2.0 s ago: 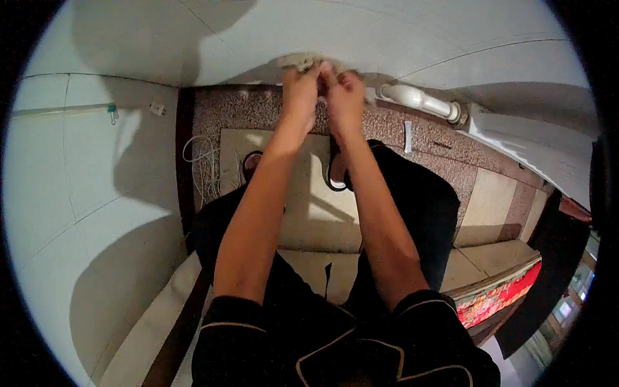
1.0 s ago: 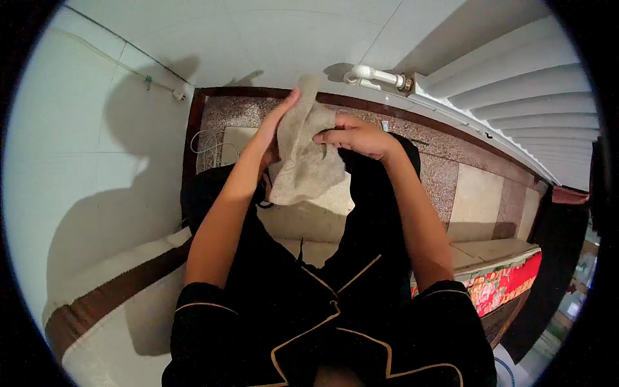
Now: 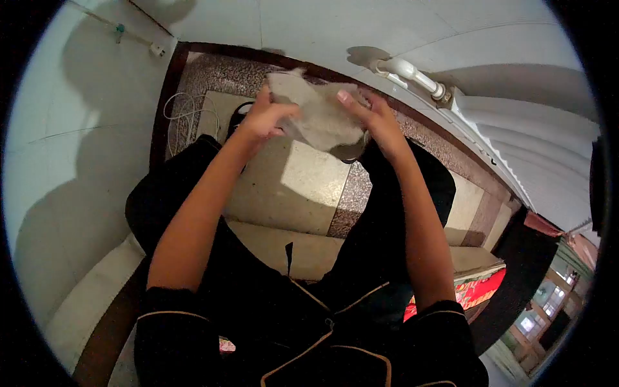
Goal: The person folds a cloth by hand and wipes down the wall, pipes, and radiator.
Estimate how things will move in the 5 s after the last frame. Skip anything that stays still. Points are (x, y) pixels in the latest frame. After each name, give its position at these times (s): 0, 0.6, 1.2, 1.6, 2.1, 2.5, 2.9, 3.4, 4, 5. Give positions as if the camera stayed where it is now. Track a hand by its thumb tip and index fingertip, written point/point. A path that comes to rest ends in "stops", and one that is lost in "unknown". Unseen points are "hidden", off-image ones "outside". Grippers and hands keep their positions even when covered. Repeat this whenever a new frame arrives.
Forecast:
beige cleaning cloth: (321, 111) (317, 84) (305, 47) (306, 46) (307, 48) (314, 36) (331, 16) (351, 8) (330, 56) (396, 39)
left hand: (299, 109)/(287, 88) (318, 63)/(322, 66) (315, 42)/(317, 45) (317, 47)/(318, 47) (313, 51)/(316, 56) (326, 37)/(328, 38) (341, 14)/(346, 22) (293, 22)/(310, 11) (313, 38)/(309, 44) (412, 59)/(426, 26)
right hand: (343, 98)/(344, 97) (327, 65)/(322, 64) (315, 44)/(311, 46) (318, 48)/(315, 51) (316, 48)/(312, 52) (326, 40)/(320, 37) (346, 15)/(339, 14) (291, 18)/(300, 20) (348, 44)/(352, 44) (325, 145)/(324, 144)

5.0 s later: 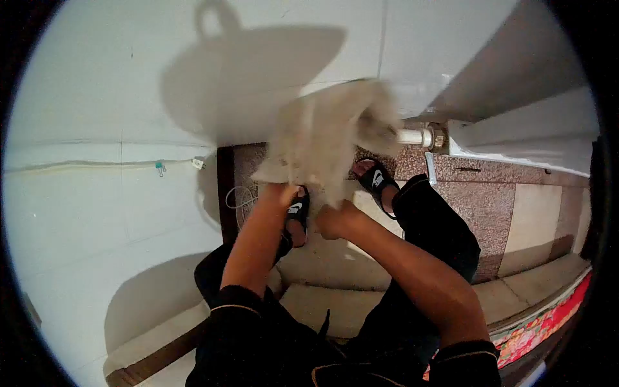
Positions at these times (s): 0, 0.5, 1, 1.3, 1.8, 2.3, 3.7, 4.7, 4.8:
beige cleaning cloth: (324, 131) (328, 149) (343, 140) (358, 139) (402, 123) (369, 128) (370, 175) (421, 176) (427, 179)
left hand: (358, 135)/(347, 93) (273, 113)/(289, 100) (329, 119)/(338, 119) (365, 121)/(356, 123) (415, 151)/(403, 145) (417, 152)/(403, 144) (322, 172)/(344, 136) (421, 142)/(406, 141) (430, 130)/(416, 129)
right hand: (326, 232)/(328, 229) (315, 270)/(316, 256) (305, 280)/(305, 263) (294, 270)/(295, 254) (266, 270)/(262, 255) (266, 275)/(262, 263) (352, 218)/(350, 210) (458, 153)/(445, 145) (463, 164)/(453, 148)

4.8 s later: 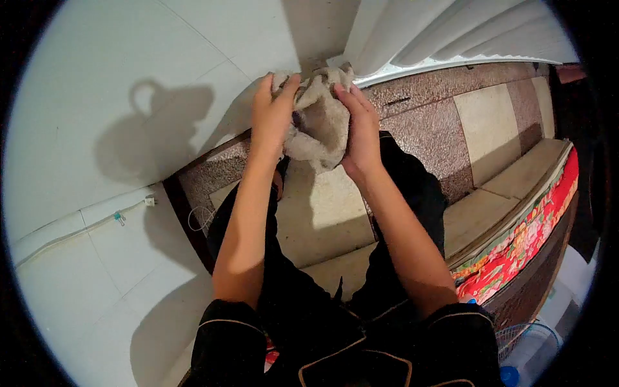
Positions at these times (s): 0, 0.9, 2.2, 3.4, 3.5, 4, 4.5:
beige cleaning cloth: (316, 118) (303, 67) (308, 58) (300, 69) (298, 125) stops
left hand: (296, 75)/(292, 82) (311, 71)/(300, 81) (317, 59)/(298, 61) (303, 100)/(305, 86) (304, 90)/(311, 79) (296, 83)/(301, 72) (298, 82)/(303, 79)
right hand: (339, 87)/(328, 80) (319, 50)/(308, 63) (347, 33)/(322, 30) (330, 45)/(289, 67) (333, 39)/(283, 63) (331, 35)/(291, 63) (331, 28)/(294, 54)

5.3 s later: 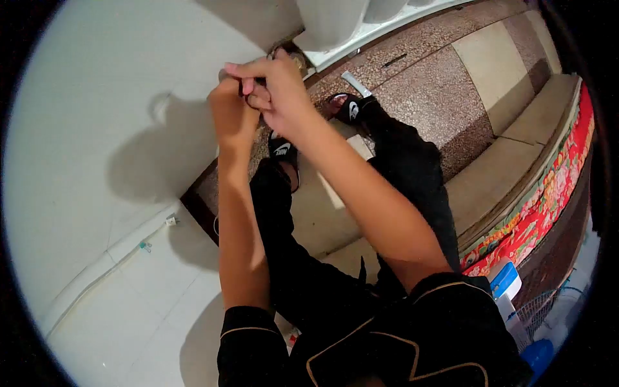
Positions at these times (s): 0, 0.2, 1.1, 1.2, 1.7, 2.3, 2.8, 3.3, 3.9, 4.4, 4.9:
beige cleaning cloth: (263, 121) (256, 133) (256, 132) (257, 129) (259, 134) (257, 138) (239, 157) (229, 160) (263, 111) (266, 109) (259, 106)
left hand: (248, 85)/(250, 79) (249, 97)/(237, 94) (238, 95)/(234, 94) (243, 91)/(240, 90) (240, 105)/(229, 102) (239, 102)/(231, 91) (214, 128)/(202, 114) (208, 134)/(198, 125) (215, 126)/(209, 115) (204, 123)/(197, 111) (208, 122)/(199, 109)
right hand: (231, 60)/(238, 66) (223, 81)/(232, 85) (224, 74)/(231, 79) (228, 69)/(236, 75) (223, 82)/(229, 88) (226, 67)/(236, 79) (202, 107)/(212, 114) (204, 113)/(210, 120) (211, 104)/(228, 97) (203, 98)/(222, 79) (196, 108)/(209, 93)

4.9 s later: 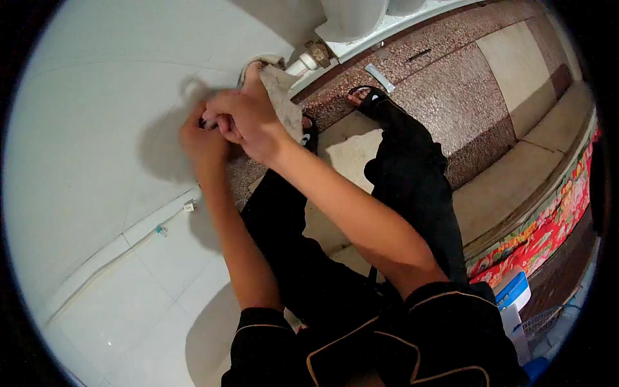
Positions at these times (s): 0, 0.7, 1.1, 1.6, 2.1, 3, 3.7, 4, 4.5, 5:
beige cleaning cloth: (280, 97) (273, 103) (240, 146) (271, 119) (260, 117) (235, 156) (255, 121) (253, 118) (235, 120) (261, 166)
left hand: (228, 111)/(219, 98) (220, 122)/(214, 111) (221, 123)/(206, 117) (222, 131)/(210, 123) (211, 131)/(205, 122) (220, 133)/(207, 123) (216, 125)/(227, 107) (235, 131)/(240, 120) (209, 137)/(222, 119) (257, 172)/(254, 145)
right hand: (215, 97)/(229, 82) (202, 118)/(224, 102) (227, 111)/(238, 105) (203, 122)/(220, 102) (189, 131)/(201, 101) (214, 129)/(227, 114) (218, 141)/(218, 121) (221, 134)/(225, 123) (211, 144)/(214, 135) (258, 145)/(258, 137)

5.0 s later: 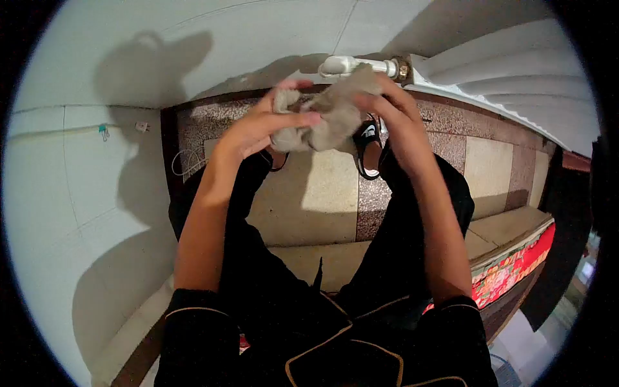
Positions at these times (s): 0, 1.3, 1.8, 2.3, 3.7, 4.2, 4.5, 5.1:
beige cleaning cloth: (327, 114) (298, 133) (305, 117) (258, 126) (287, 73) (232, 101) (221, 130) (319, 145)
left hand: (315, 116)/(316, 93) (272, 112)/(294, 116) (289, 123)/(310, 126) (251, 130)/(270, 132) (292, 77)/(289, 73) (228, 93)/(226, 86) (217, 114)/(220, 102) (305, 120)/(296, 108)
right hand: (364, 94)/(356, 88) (302, 110)/(312, 102) (317, 124)/(309, 104) (308, 99)/(332, 78) (336, 167)/(348, 163) (340, 160)/(356, 162) (332, 147)/(339, 134) (306, 107)/(308, 108)

